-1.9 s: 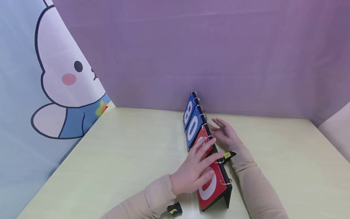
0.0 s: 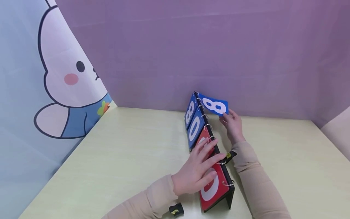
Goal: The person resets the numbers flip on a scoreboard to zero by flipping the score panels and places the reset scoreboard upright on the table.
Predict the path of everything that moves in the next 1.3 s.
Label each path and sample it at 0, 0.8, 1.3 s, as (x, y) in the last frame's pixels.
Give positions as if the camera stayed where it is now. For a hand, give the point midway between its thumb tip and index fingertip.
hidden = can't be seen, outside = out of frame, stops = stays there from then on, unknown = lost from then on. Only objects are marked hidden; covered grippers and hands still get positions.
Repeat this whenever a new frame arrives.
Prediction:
blue 8/9 score card: (214, 106) (217, 87) (207, 79)
right hand: (224, 110) (226, 79) (212, 69)

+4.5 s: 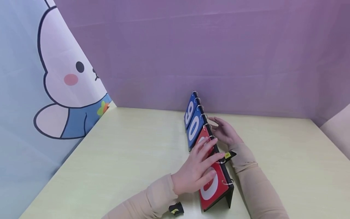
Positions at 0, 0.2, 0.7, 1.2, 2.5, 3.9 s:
blue 9/0 score card: hidden hidden (205, 110) (206, 109) (211, 107) (211, 83)
right hand: (210, 118) (212, 118) (215, 120) (214, 120) (221, 116) (222, 75)

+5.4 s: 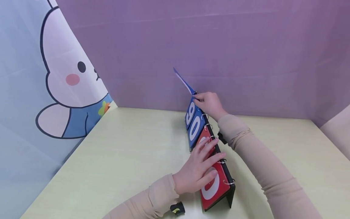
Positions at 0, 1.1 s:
blue 9/0 score card: (184, 82) (187, 111)
right hand: (192, 99) (195, 108)

